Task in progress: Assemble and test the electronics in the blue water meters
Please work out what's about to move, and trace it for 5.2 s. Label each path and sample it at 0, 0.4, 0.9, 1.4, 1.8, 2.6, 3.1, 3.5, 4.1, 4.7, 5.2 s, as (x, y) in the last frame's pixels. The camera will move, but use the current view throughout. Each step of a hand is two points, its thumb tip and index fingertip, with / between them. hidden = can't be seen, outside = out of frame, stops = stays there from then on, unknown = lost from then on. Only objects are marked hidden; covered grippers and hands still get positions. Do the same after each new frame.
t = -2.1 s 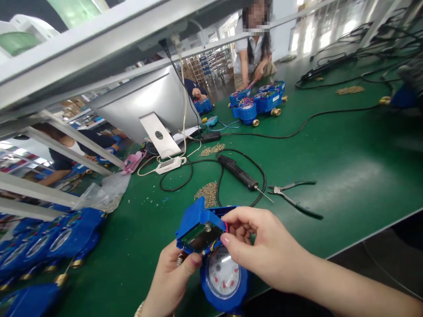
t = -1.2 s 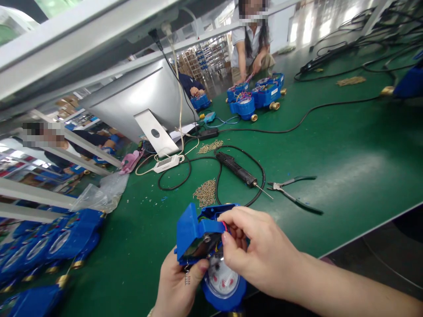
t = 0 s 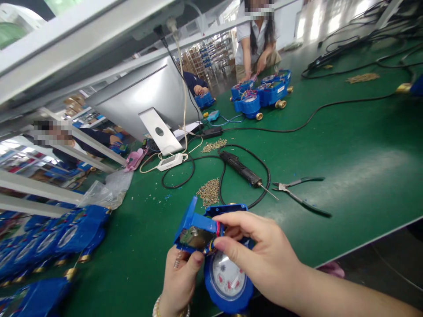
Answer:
LCD circuit board module in blue holder: (196, 232) (197, 227) (202, 227) (204, 231) (206, 227) (209, 225) (206, 220) (216, 224) (235, 224) (228, 219) (231, 218)
left hand: (200, 252)/(206, 234) (191, 247)/(201, 239) (190, 244)/(203, 248) (192, 244)/(206, 249) (193, 245)/(209, 234) (209, 253)/(215, 240) (203, 239)/(212, 228) (200, 244)/(212, 246) (210, 227)/(211, 231) (206, 230)/(210, 235) (207, 231)/(209, 234)
right hand: (217, 243)/(212, 227) (217, 227)/(207, 227) (225, 225)/(216, 226) (232, 232)/(207, 208) (236, 234)/(221, 219) (228, 228)/(227, 215) (222, 247)/(196, 202) (227, 234)/(206, 209) (246, 237)/(222, 218) (234, 233)/(220, 202) (238, 233)/(224, 201)

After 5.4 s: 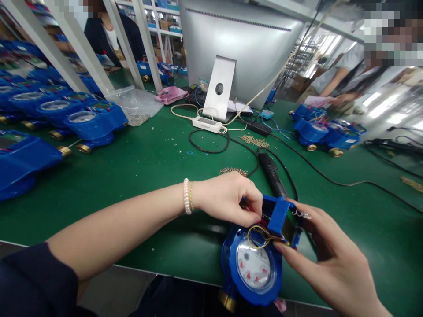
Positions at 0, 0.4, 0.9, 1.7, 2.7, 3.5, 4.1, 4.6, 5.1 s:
LCD circuit board module in blue holder: (285, 223) (284, 223) (283, 221) (283, 220) (281, 222) (273, 220) (271, 222) (283, 228) (290, 231)
blue water meter with white dial: (254, 255) (254, 256) (252, 254) (251, 251) (249, 249) (250, 251) (253, 254) (256, 255) (265, 261)
left hand: (255, 221)/(255, 224) (259, 222)/(258, 223) (253, 233)/(254, 225) (258, 234)/(250, 228) (256, 212)/(245, 219) (253, 210)/(247, 217) (256, 220)/(257, 220) (260, 218)/(257, 218) (259, 227)/(258, 228)
right hand: (280, 241)/(289, 206) (280, 238)/(288, 206) (280, 234)/(278, 200) (279, 235)/(275, 199) (276, 236)/(274, 198) (269, 225)/(271, 197) (271, 229)/(272, 199) (277, 230)/(282, 204) (282, 234)/(284, 207)

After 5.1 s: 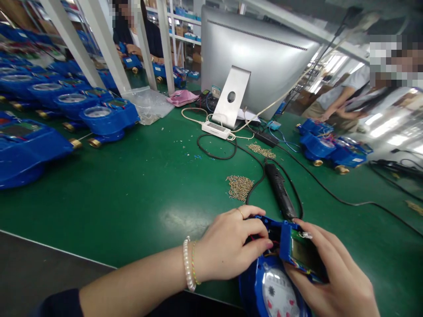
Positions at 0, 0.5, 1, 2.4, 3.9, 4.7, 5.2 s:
LCD circuit board module in blue holder: (303, 251) (294, 245) (288, 241) (283, 240) (295, 246) (291, 249) (288, 245)
blue water meter with white dial: (274, 280) (278, 282) (281, 287) (284, 294) (289, 298) (280, 293) (276, 289)
left hand: (271, 243)/(268, 244) (271, 245)/(269, 246) (270, 251)/(266, 248) (269, 253)/(270, 221) (273, 252)/(273, 220) (254, 235)/(265, 223) (253, 235)/(258, 227)
right hand: (293, 253)/(296, 225) (292, 249)/(287, 218) (279, 247)/(279, 219) (282, 253)/(275, 220) (304, 274)/(295, 219) (285, 274)/(281, 219) (275, 260)/(273, 221)

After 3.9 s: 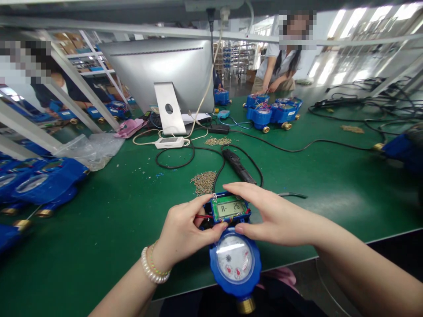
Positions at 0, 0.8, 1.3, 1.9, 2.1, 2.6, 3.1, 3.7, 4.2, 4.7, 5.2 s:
blue water meter with white dial: (233, 250) (231, 251) (227, 250) (224, 250) (224, 249) (223, 250) (226, 251) (227, 251) (227, 250) (227, 250) (232, 249)
left hand: (221, 223)/(215, 198) (211, 217)/(213, 203) (209, 217)/(209, 209) (209, 218)/(210, 222) (210, 220)/(206, 223) (211, 220)/(202, 222) (213, 223)/(202, 224) (211, 227)/(199, 223) (209, 226)/(201, 225) (207, 225)/(204, 214) (228, 225)/(222, 198)
right hand: (240, 227)/(225, 188) (230, 234)/(218, 193) (223, 228)/(214, 198) (224, 224)/(212, 198) (223, 224)/(213, 198) (222, 225)/(210, 200) (224, 225)/(213, 200) (224, 225)/(215, 202) (225, 227)/(217, 200) (232, 210)/(215, 196) (236, 206)/(225, 186)

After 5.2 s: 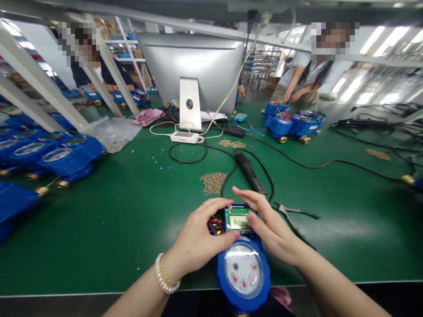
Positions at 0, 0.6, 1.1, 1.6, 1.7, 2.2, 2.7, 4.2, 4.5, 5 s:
left hand: (238, 233)/(234, 203) (233, 231)/(229, 205) (225, 228)/(233, 206) (228, 231)/(235, 204) (227, 233)/(234, 204) (227, 234)/(228, 205) (229, 234)/(228, 203) stops
right hand: (250, 214)/(240, 192) (267, 222)/(254, 204) (255, 229)/(249, 204) (244, 235)/(238, 202) (242, 236)/(235, 200) (238, 239)/(231, 201) (240, 233)/(232, 201) (242, 229)/(236, 198) (243, 229)/(237, 198) (242, 234)/(235, 200)

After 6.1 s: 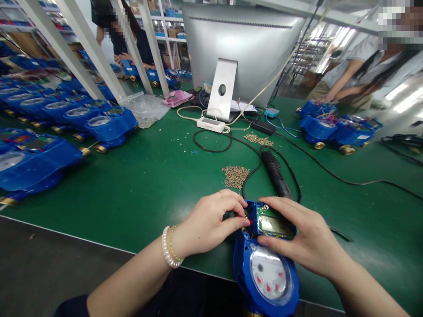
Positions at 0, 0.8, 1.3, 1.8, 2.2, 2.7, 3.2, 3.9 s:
left hand: (248, 222)/(246, 222) (242, 220)/(250, 208) (260, 232)/(260, 204) (255, 229)/(250, 203) (254, 229)/(246, 202) stops
right hand: (261, 234)/(260, 203) (273, 221)/(258, 199) (290, 215)/(279, 193) (297, 233)/(286, 209) (296, 229)/(288, 208) (291, 230)/(285, 207) (289, 238)/(280, 205) (293, 240)/(286, 205)

